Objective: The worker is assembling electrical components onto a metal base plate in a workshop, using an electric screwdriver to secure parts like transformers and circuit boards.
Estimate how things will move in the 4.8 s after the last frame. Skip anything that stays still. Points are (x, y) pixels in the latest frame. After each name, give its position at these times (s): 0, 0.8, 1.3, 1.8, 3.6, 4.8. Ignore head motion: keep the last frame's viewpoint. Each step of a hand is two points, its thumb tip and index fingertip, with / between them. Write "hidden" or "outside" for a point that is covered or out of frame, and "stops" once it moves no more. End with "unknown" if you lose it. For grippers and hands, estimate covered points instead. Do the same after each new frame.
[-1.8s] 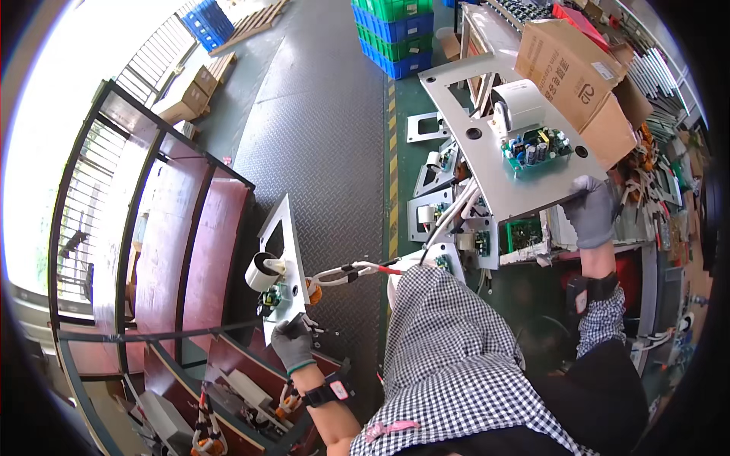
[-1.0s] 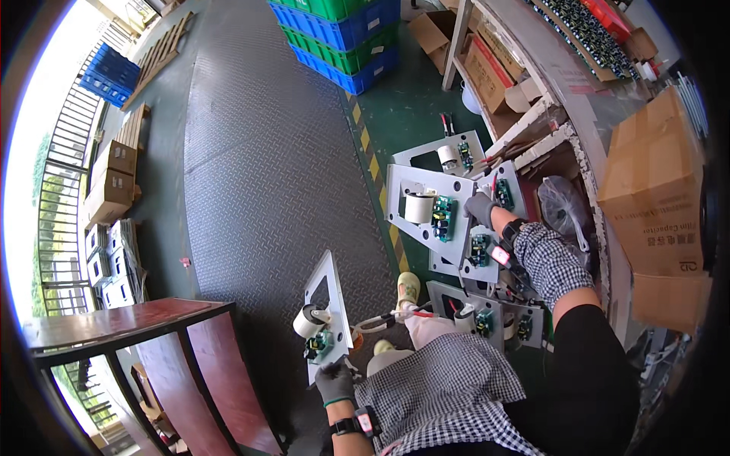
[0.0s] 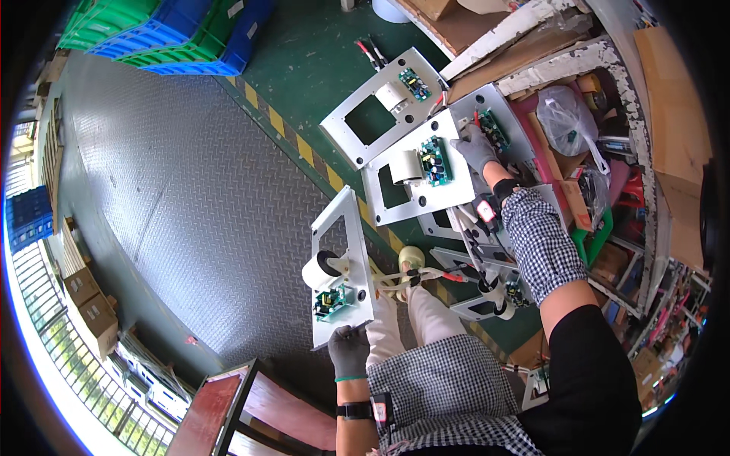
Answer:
metal plate assembly with circuit board and capacitor: (417, 171) (390, 161) stops
metal plate assembly with circuit board and copper coil: (340, 271) (297, 239) (409, 329) (421, 321) hidden (418, 364)
red shelf cart with dark metal frame: (245, 420) (245, 420) (245, 420) (245, 420) (245, 420) outside
left hand: (347, 331)/(350, 328) (237, 257)/(236, 251) (397, 341)/(401, 334) (425, 347)/(432, 342) (444, 446)/(439, 444) outside
right hand: (458, 143)/(469, 128) (499, 340)/(502, 334) (444, 371)/(436, 363) (432, 345)/(420, 327) outside outside

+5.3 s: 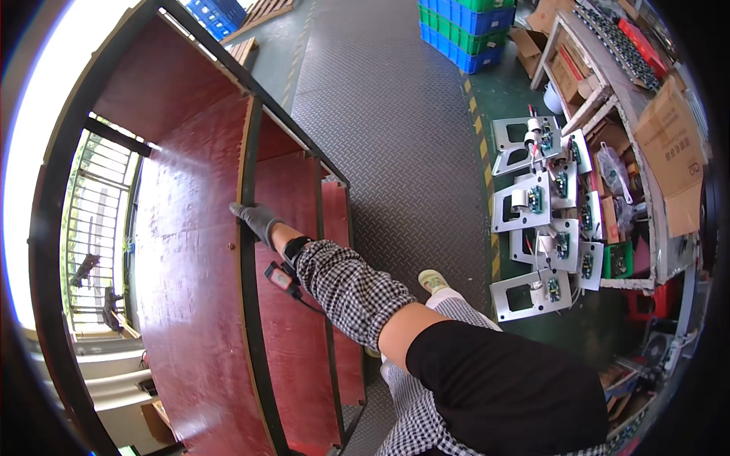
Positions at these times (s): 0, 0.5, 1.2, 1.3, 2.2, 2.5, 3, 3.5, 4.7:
red shelf cart with dark metal frame: (205, 262) (377, 242) (381, 440) (363, 442) (382, 437) (379, 427) (404, 396) (514, 262) hidden
left hand: (255, 453)/(260, 441) (290, 444)/(295, 427) outside outside outside outside outside (504, 392)/(491, 363) unknown
right hand: (232, 202)/(235, 213) (314, 185)/(311, 198) (496, 168)/(475, 177) (501, 163)/(479, 175) (480, 179)/(477, 190) (483, 186)/(470, 197) (489, 182)/(470, 186) (593, 301)/(585, 305) (668, 367)/(668, 364)

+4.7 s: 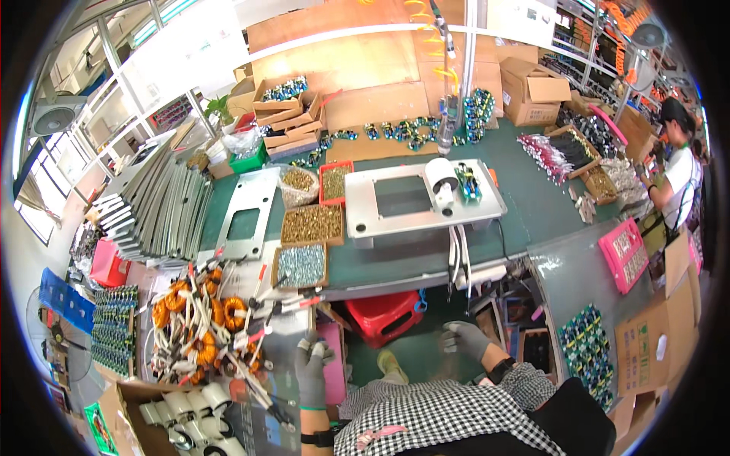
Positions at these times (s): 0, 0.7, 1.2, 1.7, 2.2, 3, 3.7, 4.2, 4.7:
orange and black electric screwdriver: (494, 178) (494, 178) (494, 178) (494, 178) (494, 178) (566, 165) (591, 139) (559, 122) (532, 118)
left hand: (321, 345)/(316, 334) (395, 267)/(396, 266) (411, 246)/(415, 250) (410, 245)/(417, 251) (400, 276)/(402, 281) (325, 193)/(328, 195) (321, 192)/(319, 190) (326, 164)/(326, 167) (454, 172)/(463, 183)
right hand: (451, 324)/(447, 325) (492, 167)/(483, 168) (450, 150)/(443, 151) (464, 174)/(459, 168) (448, 155)/(444, 146) (571, 164)/(565, 162) (601, 123)/(593, 114) (576, 104)/(561, 69) (534, 116)/(531, 81)

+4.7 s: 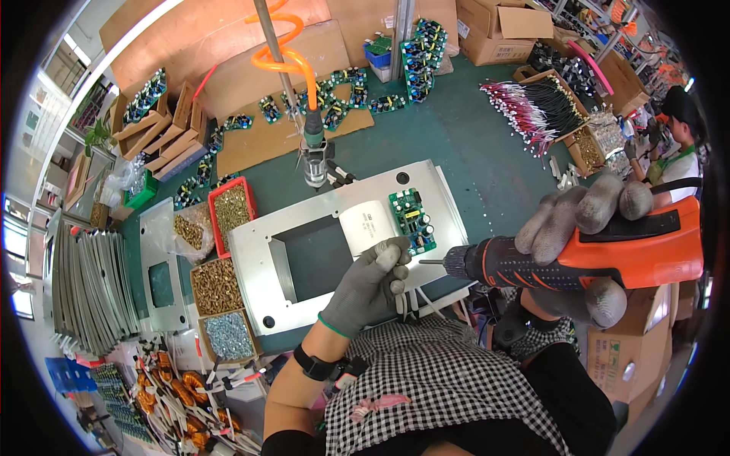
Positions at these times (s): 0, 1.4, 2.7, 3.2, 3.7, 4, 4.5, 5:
orange and black electric screwdriver: (582, 253) (561, 239) (511, 213) (501, 209) (475, 225) (492, 199) (541, 225) (533, 223)
left hand: (390, 244)/(407, 243) (404, 234)/(413, 276) (404, 229)/(428, 219) (401, 228)/(423, 221) (410, 212)/(415, 198) (354, 250)/(362, 238) (374, 253)/(399, 260) (376, 246)/(398, 259)
right hand: (592, 308)/(635, 187) (547, 289)/(575, 181) (466, 235)/(490, 184) (455, 234)/(478, 183) (427, 244)/(432, 207) (451, 228)/(462, 170) (534, 265)/(551, 151) (514, 268)/(532, 158)

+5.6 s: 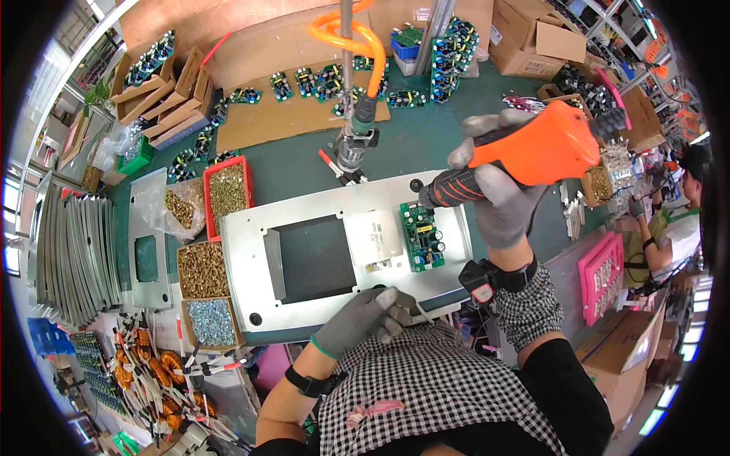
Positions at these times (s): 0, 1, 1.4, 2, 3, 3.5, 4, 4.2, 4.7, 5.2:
orange and black electric screwdriver: (519, 157) (494, 152) (485, 148) (573, 247) (580, 288) (567, 297) (557, 271) (540, 258) (525, 261) (545, 204)
left hand: (395, 288)/(409, 307) (218, 224)/(218, 218) (225, 209)/(223, 207) (361, 266)/(376, 268) (413, 269)/(423, 276) (409, 262)/(425, 276) (427, 268)/(441, 289) (422, 281)/(436, 302) (414, 283)/(431, 298) (385, 318)/(391, 312)
right hand: (482, 174)/(511, 116) (444, 163)/(455, 104) (421, 158)/(435, 114) (596, 297)/(634, 174) (584, 341)/(635, 246) (550, 343)/(612, 265) (536, 294)/(577, 232) (513, 270)/(550, 225) (473, 270)/(495, 233) (549, 228)/(551, 173)

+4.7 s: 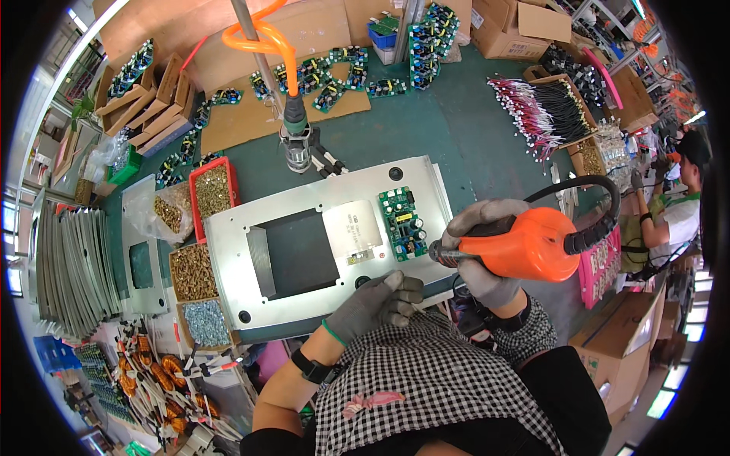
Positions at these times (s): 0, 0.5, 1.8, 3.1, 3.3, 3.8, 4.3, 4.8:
metal plate assembly with green circuit board and white capacitor: (327, 245) (327, 245) outside hidden hidden hidden hidden hidden
orange and black electric screwdriver: (513, 245) (531, 214) hidden (485, 199) stops
bare metal base plate with square cutout: (141, 247) (141, 247) (141, 247) (141, 247) (144, 250) (134, 227) (87, 266) (298, 293)
left hand: (398, 272)/(419, 287) (373, 308)/(380, 302) unknown
right hand: (453, 257)/(473, 216) (533, 209)/(533, 151) (128, 455)/(113, 434) (160, 322)/(161, 316) (164, 298)/(156, 277) (132, 276)/(140, 258) (121, 350)/(124, 339) (460, 314)/(438, 288)

